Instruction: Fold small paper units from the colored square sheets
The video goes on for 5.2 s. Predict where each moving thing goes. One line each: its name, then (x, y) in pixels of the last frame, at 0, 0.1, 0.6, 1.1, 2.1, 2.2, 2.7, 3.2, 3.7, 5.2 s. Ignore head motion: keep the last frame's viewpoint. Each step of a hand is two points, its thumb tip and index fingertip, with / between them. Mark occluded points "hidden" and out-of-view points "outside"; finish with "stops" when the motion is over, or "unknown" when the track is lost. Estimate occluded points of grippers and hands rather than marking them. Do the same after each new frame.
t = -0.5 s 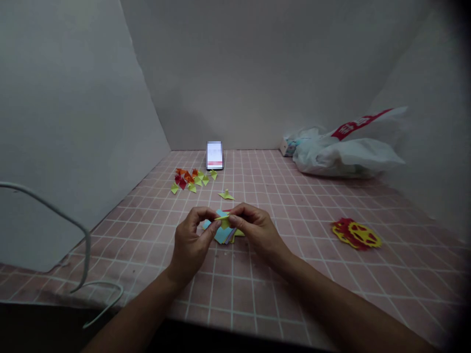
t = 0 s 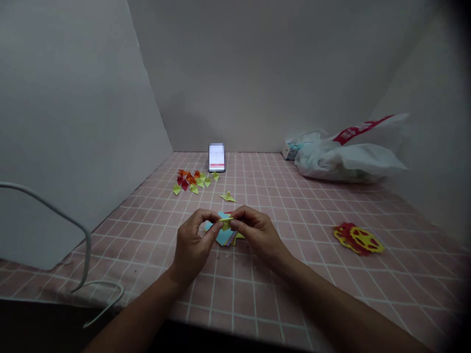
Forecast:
yellow folded paper piece: (226, 224) (226, 224) (227, 223) (227, 222) (228, 231) (227, 234) (229, 233) (231, 226) (231, 233) (227, 235)
left hand: (219, 223)/(218, 221) (219, 222)/(218, 221) (220, 222)/(220, 221) (219, 221)/(219, 223) (225, 226)/(225, 228) (225, 226)/(224, 230) (225, 225)/(223, 230) (218, 218)/(222, 216) (229, 232)/(236, 226) (227, 228)/(228, 229)

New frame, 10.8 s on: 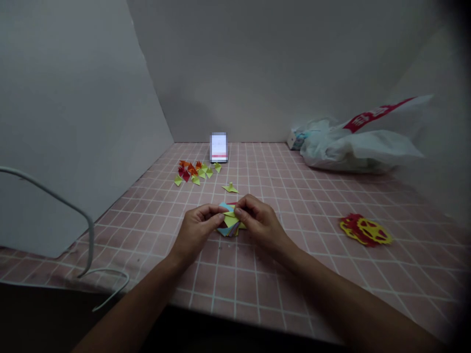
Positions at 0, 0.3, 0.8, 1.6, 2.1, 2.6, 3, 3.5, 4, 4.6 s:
yellow folded paper piece: (230, 220) (231, 219) (230, 221) (222, 212) (224, 215) (224, 216) (226, 213) (229, 211) stops
left hand: (227, 215)/(229, 212) (223, 212)/(228, 213) (227, 213)/(230, 214) (222, 206)/(219, 209) (226, 211)/(225, 213) (226, 212)/(223, 213) (224, 212)/(222, 214) (227, 214)/(223, 216) (230, 216)/(227, 216) (231, 217)/(227, 213)
right hand: (237, 211)/(237, 217) (237, 210)/(237, 216) (236, 212)/(237, 220) (235, 218)/(229, 216) (229, 219)/(225, 223) (230, 219)/(224, 220) (231, 218)/(226, 220) (231, 216)/(231, 219) (234, 214)/(239, 218) (234, 211)/(239, 216)

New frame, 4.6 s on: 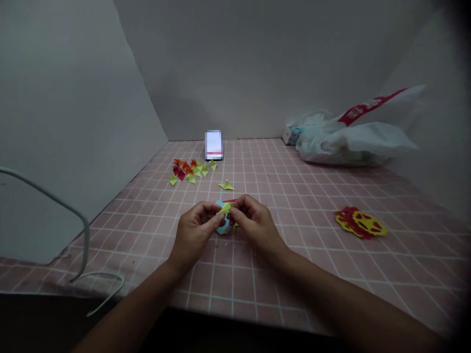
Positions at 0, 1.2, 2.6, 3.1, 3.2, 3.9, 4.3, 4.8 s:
right hand: (229, 209)/(233, 214) (228, 214)/(229, 208) (225, 213)/(231, 211) (225, 214)/(230, 211) (225, 216)/(230, 211) stops

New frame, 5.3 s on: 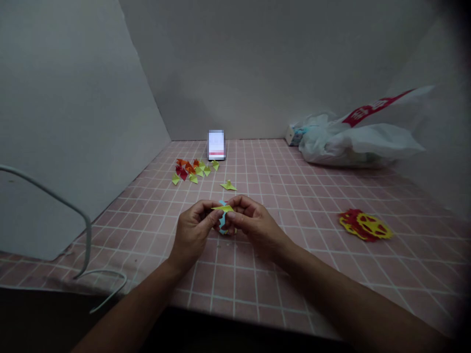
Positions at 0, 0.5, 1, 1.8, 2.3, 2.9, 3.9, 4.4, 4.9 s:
yellow folded paper piece: (224, 209) (223, 209) (223, 209) (226, 213) (229, 219) (227, 218) (222, 214) (224, 217) (227, 217)
left hand: (223, 210)/(223, 208) (225, 213)/(224, 210) (223, 213)/(222, 213) (226, 214)/(226, 218) (228, 216)/(231, 223) (225, 213)/(225, 222) (224, 210)/(223, 221) (224, 210)/(224, 218) (229, 215)/(225, 225)
right hand: (226, 215)/(228, 211) (231, 215)/(227, 214) (229, 212)/(230, 219) (231, 211)/(231, 218) (228, 213)/(237, 217) (227, 213)/(232, 221) (222, 216)/(230, 229) (225, 215)/(231, 228) (225, 212)/(231, 222)

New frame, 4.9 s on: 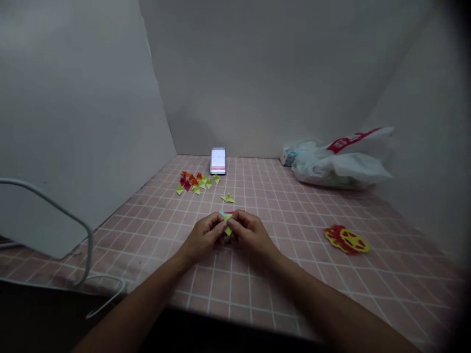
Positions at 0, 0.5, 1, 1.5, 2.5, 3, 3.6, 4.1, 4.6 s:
yellow folded paper piece: (227, 225) (225, 222) (226, 226) (226, 229) (227, 224) (229, 206) (226, 187) stops
left hand: (229, 222)/(225, 232) (227, 221)/(224, 226) (229, 225)/(226, 231) (230, 228)/(226, 233) (233, 226)/(228, 235) (234, 209)/(230, 216) (224, 186)/(224, 192) (222, 191)/(222, 196) (222, 192)/(221, 199)
right hand: (226, 220)/(230, 229) (228, 218)/(229, 223) (228, 220)/(229, 223) (228, 219)/(231, 227) (228, 214)/(233, 227) (234, 195)/(238, 211) (228, 184)/(230, 183) (226, 186)/(227, 186) (227, 189)/(227, 188)

